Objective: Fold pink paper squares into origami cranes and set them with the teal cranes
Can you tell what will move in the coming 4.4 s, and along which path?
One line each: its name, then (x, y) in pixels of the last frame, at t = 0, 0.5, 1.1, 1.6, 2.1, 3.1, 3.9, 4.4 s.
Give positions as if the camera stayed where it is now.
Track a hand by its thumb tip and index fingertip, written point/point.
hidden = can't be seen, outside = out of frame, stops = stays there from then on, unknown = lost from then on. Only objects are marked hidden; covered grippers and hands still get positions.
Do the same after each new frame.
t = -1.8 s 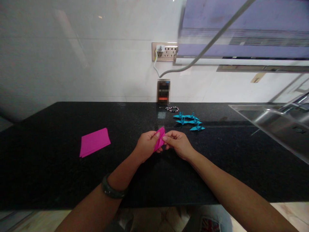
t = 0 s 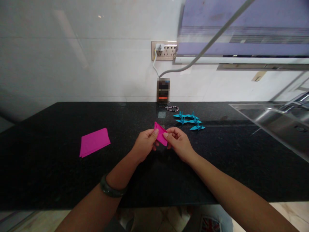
folded pink origami paper: (161, 134) (163, 141) (163, 143) (163, 144) (163, 145) (155, 136) (161, 140) (159, 138)
left hand: (159, 130)/(163, 136) (162, 131)/(166, 141) (164, 135)/(165, 144) (164, 137)/(164, 145) (164, 141)/(165, 145) (160, 135)/(160, 129) (161, 141)/(165, 142) (163, 140)/(162, 127)
right hand: (165, 134)/(166, 134) (166, 135)/(165, 135) (166, 134)/(165, 137) (165, 135)/(165, 135) (165, 136)/(166, 137) (164, 135)/(166, 142) (165, 135)/(164, 137) (162, 140)/(162, 138)

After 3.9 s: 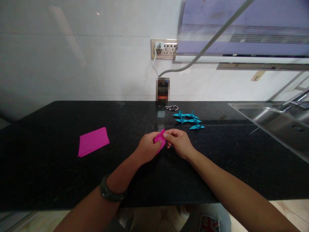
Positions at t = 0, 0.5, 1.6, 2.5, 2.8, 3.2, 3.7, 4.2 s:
left hand: (161, 141)/(164, 142) (162, 140)/(162, 127) (161, 144)/(166, 135) (164, 138)/(164, 139) (164, 139)/(164, 142) (166, 141)/(165, 142) (166, 141)/(165, 143) (164, 139)/(161, 128)

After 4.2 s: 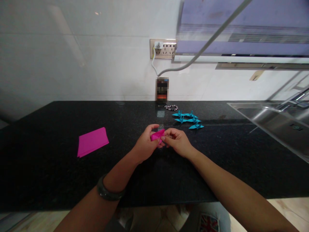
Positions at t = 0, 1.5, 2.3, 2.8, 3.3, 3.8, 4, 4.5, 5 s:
left hand: (163, 139)/(160, 127) (162, 137)/(162, 133) (159, 141)/(163, 136) (162, 139)/(162, 133) (162, 140)/(163, 135) (161, 142)/(163, 138) (160, 138)/(161, 138) (162, 139)/(162, 136) (158, 133)/(158, 131)
right hand: (162, 139)/(163, 137) (162, 137)/(162, 137) (163, 136)/(164, 137) (164, 136)/(164, 137) (163, 137)/(165, 140) (171, 127)/(169, 135) (165, 134)/(165, 135) (168, 129)/(167, 133) (163, 137)/(162, 142)

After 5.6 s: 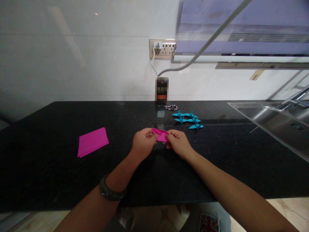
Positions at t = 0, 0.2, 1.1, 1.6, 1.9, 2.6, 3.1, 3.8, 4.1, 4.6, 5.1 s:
right hand: (166, 135)/(164, 139) (165, 135)/(164, 136) (167, 136)/(167, 138) (167, 139)/(168, 143) (167, 137)/(164, 137) (164, 139)/(158, 134) (164, 140)/(159, 138) (168, 135)/(166, 133) (168, 135)/(166, 134) (167, 134)/(168, 131) (164, 136)/(164, 130)

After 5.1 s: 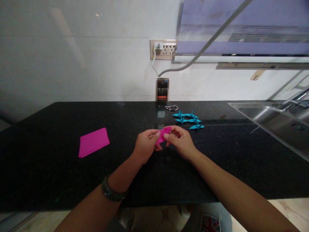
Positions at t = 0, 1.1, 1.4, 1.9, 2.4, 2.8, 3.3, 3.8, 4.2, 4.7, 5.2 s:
folded pink origami paper: (163, 134) (164, 136) (164, 136) (164, 137) (167, 137) (166, 139) (163, 138) (163, 142) stops
left hand: (162, 133)/(162, 133) (164, 135)/(163, 135) (163, 135)/(163, 135) (163, 137)/(161, 139) (164, 140)/(162, 141) (166, 141)/(163, 142) (162, 133)/(162, 136) (163, 135)/(164, 138) (163, 135)/(164, 138) (162, 133)/(165, 136) (161, 134)/(163, 136)
right hand: (165, 136)/(164, 130) (169, 131)/(165, 130) (171, 129)/(166, 130) (172, 128)/(167, 130) (162, 139)/(163, 137) (164, 137)/(165, 139) (166, 133)/(162, 132) (165, 135)/(160, 133) (165, 135)/(160, 135) (166, 133)/(164, 135) (164, 136)/(162, 137)

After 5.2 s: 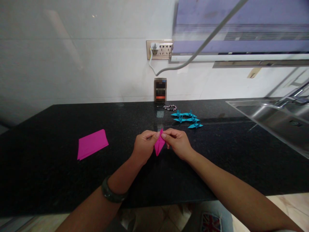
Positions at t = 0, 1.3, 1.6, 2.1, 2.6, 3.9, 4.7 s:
folded pink origami paper: (160, 142) (159, 145) (159, 147) (158, 140) (163, 139) (169, 136) (158, 138)
left hand: (160, 134)/(161, 136) (159, 134)/(160, 134) (159, 135)/(161, 137) (157, 131)/(160, 133) (163, 137)/(160, 131) (168, 143)/(167, 148) (160, 136)/(154, 122)
right hand: (163, 136)/(160, 137) (161, 136)/(160, 134) (160, 138)/(161, 134) (162, 136)/(163, 138) (163, 134)/(164, 136) (181, 118)/(175, 122) (162, 140)/(161, 137)

